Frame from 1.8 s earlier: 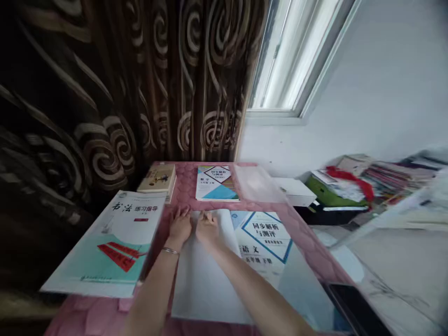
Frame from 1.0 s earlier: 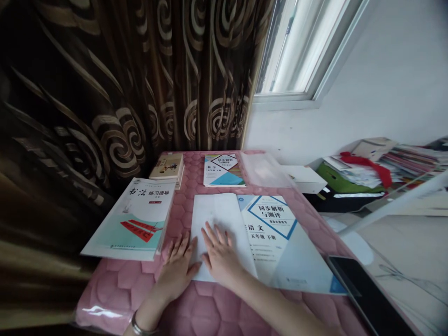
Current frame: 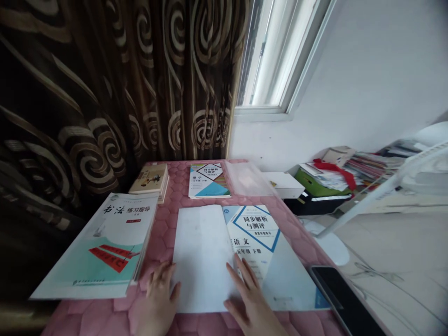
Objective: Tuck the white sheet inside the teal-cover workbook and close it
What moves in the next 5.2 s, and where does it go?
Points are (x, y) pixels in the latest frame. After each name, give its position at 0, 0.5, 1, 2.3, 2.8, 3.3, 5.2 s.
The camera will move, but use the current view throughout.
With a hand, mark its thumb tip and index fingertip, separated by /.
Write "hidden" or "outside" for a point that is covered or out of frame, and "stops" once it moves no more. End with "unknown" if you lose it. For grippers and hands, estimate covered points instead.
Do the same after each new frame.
tan and white Chinese workbook: (238, 259) (231, 256) (210, 252) (225, 256) (223, 254) (224, 256) (234, 250)
left hand: (170, 283)/(172, 267) (175, 256)/(168, 248) (182, 242)/(177, 222) (191, 233)/(189, 225) (191, 225)/(192, 231) unknown
right hand: (229, 300)/(224, 265) (219, 296)/(219, 263) (202, 269)/(194, 256) (246, 244)/(239, 229) (247, 245)/(239, 232) (252, 256)/(241, 236) (251, 223)/(244, 219)

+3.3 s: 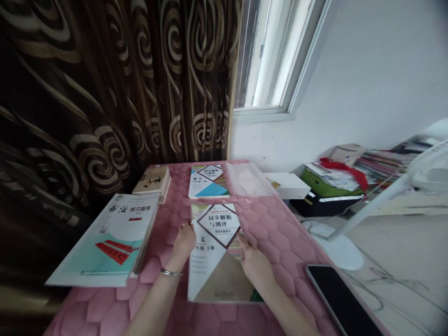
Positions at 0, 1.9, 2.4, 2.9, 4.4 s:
tan and white Chinese workbook: (221, 254) (229, 247) (226, 246) (217, 252) (214, 260)
right hand: (248, 253)/(238, 234) (244, 220)/(239, 217) (243, 223)/(240, 218) (236, 229)/(231, 229) (237, 237)/(238, 225)

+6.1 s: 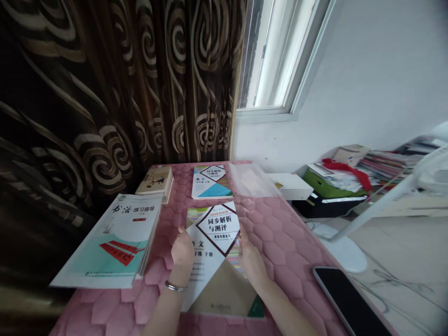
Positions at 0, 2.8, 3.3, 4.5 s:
tan and white Chinese workbook: (218, 259) (212, 234) (220, 256) (220, 255)
left hand: (182, 238)/(179, 229) (217, 237)/(221, 232) (203, 249)/(203, 235) (181, 267)/(182, 249)
right hand: (242, 242)/(241, 225) (229, 255)/(225, 256) (237, 285)/(231, 284) (242, 278)/(235, 284)

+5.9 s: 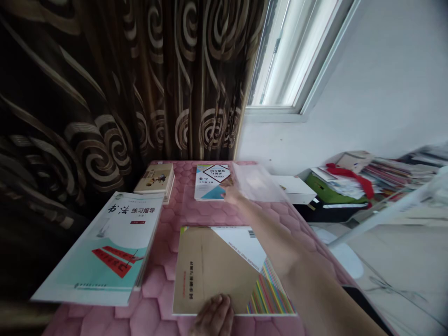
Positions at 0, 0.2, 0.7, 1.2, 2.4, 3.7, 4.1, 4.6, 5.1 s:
tan and white Chinese workbook: (227, 268) (226, 268) (225, 266) (225, 266) (229, 269) (238, 289) (238, 291) (239, 297) (241, 294)
clear plastic book cover sleeve: (206, 195) (212, 204) (231, 222) stops
left hand: (224, 324)/(231, 310) (228, 330)/(232, 308) (223, 322)/(233, 308) (205, 307)/(218, 291) (227, 314)/(231, 283) (227, 323)/(227, 312) (187, 244)/(182, 238) (189, 247)/(186, 240) unknown
right hand: (222, 193)/(217, 185) (225, 201)/(219, 194) (272, 319)/(253, 291) (273, 313)/(257, 295) (264, 268)/(275, 286) (257, 230)/(244, 223) (260, 236)/(250, 228) (204, 283)/(201, 254) (204, 269)/(205, 242)

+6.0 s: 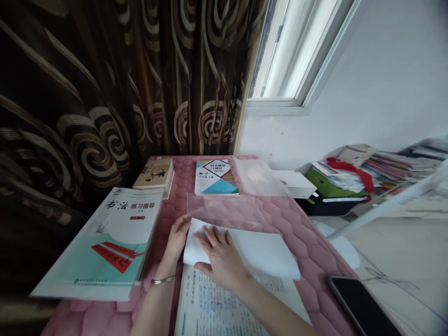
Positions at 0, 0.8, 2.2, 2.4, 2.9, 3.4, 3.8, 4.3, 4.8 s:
left hand: (189, 222)/(191, 217) (192, 227)/(191, 218) (194, 229)/(194, 219) (191, 231)/(192, 225) (190, 226)/(190, 227) (189, 226)/(190, 225) (188, 227)/(182, 220) (207, 221)/(212, 220) (220, 215)/(224, 215)
right hand: (196, 265)/(195, 236) (210, 227)/(213, 230) (218, 229)/(219, 226) (229, 239)/(226, 233) (227, 248)/(220, 244) (281, 239)/(279, 232) (272, 234)/(264, 232) (270, 231)/(260, 227) (267, 225)/(259, 224)

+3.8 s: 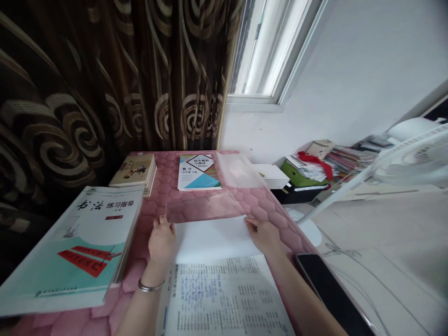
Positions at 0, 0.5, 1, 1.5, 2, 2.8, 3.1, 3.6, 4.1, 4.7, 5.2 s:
tan and white Chinese workbook: (218, 271) (221, 266) (221, 261) (220, 260) (216, 259) (217, 261) stops
left hand: (170, 224)/(165, 217) (190, 216)/(195, 215) (202, 209)/(207, 209) (200, 209)/(205, 210) (172, 213)/(175, 214) (172, 216)/(169, 214) (171, 217)/(169, 214) (172, 213)/(166, 210) (166, 225)/(166, 230) (170, 226)/(170, 233) (170, 225)/(171, 232)
right hand: (250, 223)/(243, 222) (248, 220)/(240, 218) (246, 216)/(239, 215) (244, 215)/(243, 212) (245, 215)/(243, 212) (247, 213)/(246, 218) (246, 213)/(248, 216) (251, 211)/(251, 220) (247, 218)/(247, 226) (247, 217)/(246, 223) (246, 217)/(245, 222)

